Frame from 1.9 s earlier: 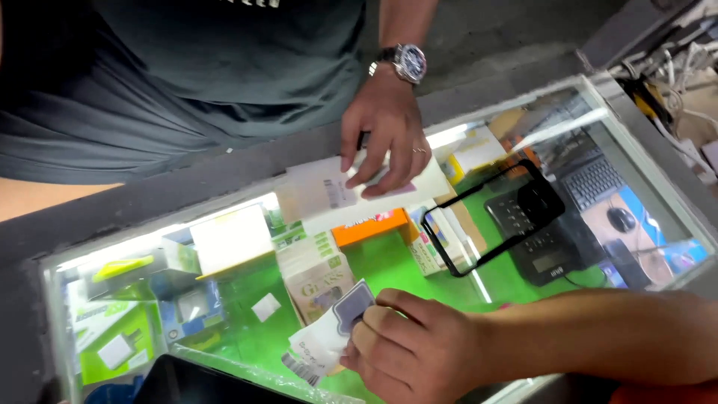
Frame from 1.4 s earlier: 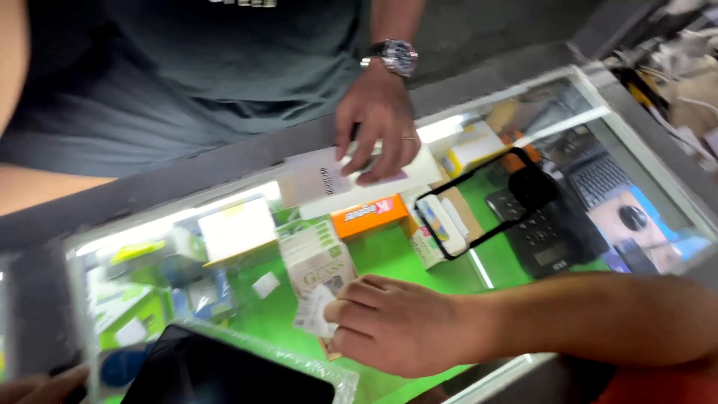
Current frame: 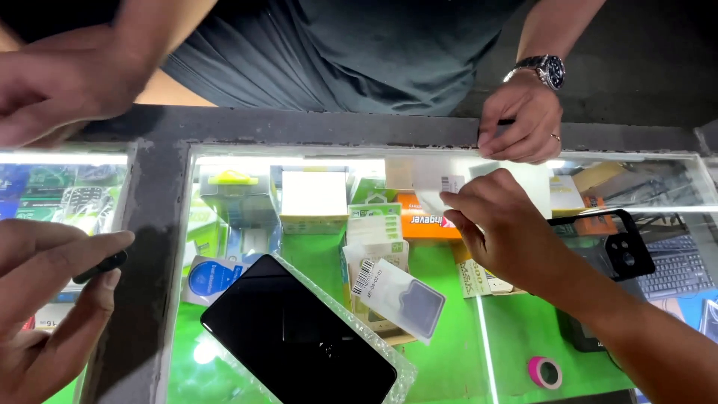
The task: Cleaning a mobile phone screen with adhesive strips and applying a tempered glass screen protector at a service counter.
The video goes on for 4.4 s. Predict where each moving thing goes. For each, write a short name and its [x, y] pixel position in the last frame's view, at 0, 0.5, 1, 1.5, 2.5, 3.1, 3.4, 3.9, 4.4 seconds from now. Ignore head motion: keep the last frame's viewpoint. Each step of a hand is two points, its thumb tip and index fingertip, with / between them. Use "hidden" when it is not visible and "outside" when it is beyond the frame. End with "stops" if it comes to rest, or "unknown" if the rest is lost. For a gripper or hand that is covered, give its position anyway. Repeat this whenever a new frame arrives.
small black stick-shaped tool: [101, 267] [95, 267] [98, 261] [110, 282] [166, 306] [177, 312] [190, 319] [197, 311] [201, 311]
white screen protector sleeve: [488, 185] [491, 160] [483, 163] [473, 164] [476, 189] [452, 253] [452, 253] [463, 229] [490, 232]
clear tempered glass screen protector: hidden hidden hidden hidden hidden hidden hidden [455, 192] [537, 136]
left hand: [103, 279]/[123, 235] [90, 279]/[122, 233] [108, 273]/[127, 231] [117, 297]/[135, 249] [158, 329]/[179, 297] [170, 333]/[182, 303] [182, 344]/[198, 309] [189, 339]/[209, 301] [195, 332]/[210, 302]
right hand: [451, 218]/[442, 199] [527, 154]/[525, 149] [505, 173]/[517, 135] [503, 172]/[506, 151] [468, 212]/[460, 197] [445, 241]/[444, 213] [396, 242]/[380, 206] [445, 197]/[445, 163] [507, 149]/[498, 144]

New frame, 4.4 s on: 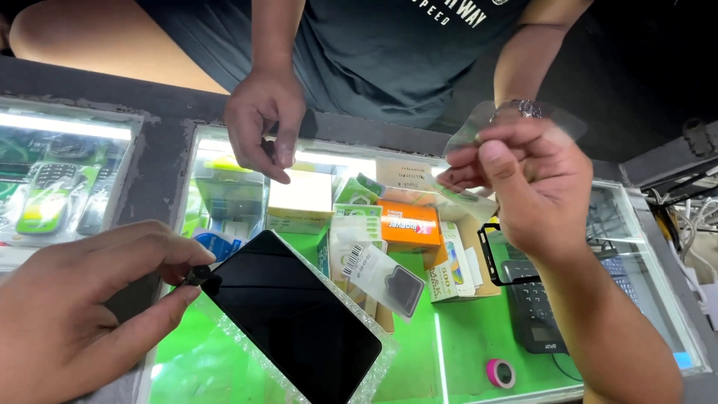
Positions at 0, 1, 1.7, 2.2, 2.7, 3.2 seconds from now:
small black stick-shaped tool: [197, 275] [192, 287] [190, 292] [274, 356] outside hidden
white screen protector sleeve: [477, 200] [422, 244] [412, 238] [444, 220] stops
clear tempered glass screen protector: [510, 137] [421, 224] [476, 203] hidden hidden hidden
left hand: [191, 294]/[206, 269] [195, 302]/[216, 273] [187, 311]/[196, 283] [268, 374]/[266, 351] outside outside
right hand: [487, 146]/[480, 142] [390, 222]/[381, 210] [431, 237]/[436, 235] [487, 291]/[492, 237] outside outside

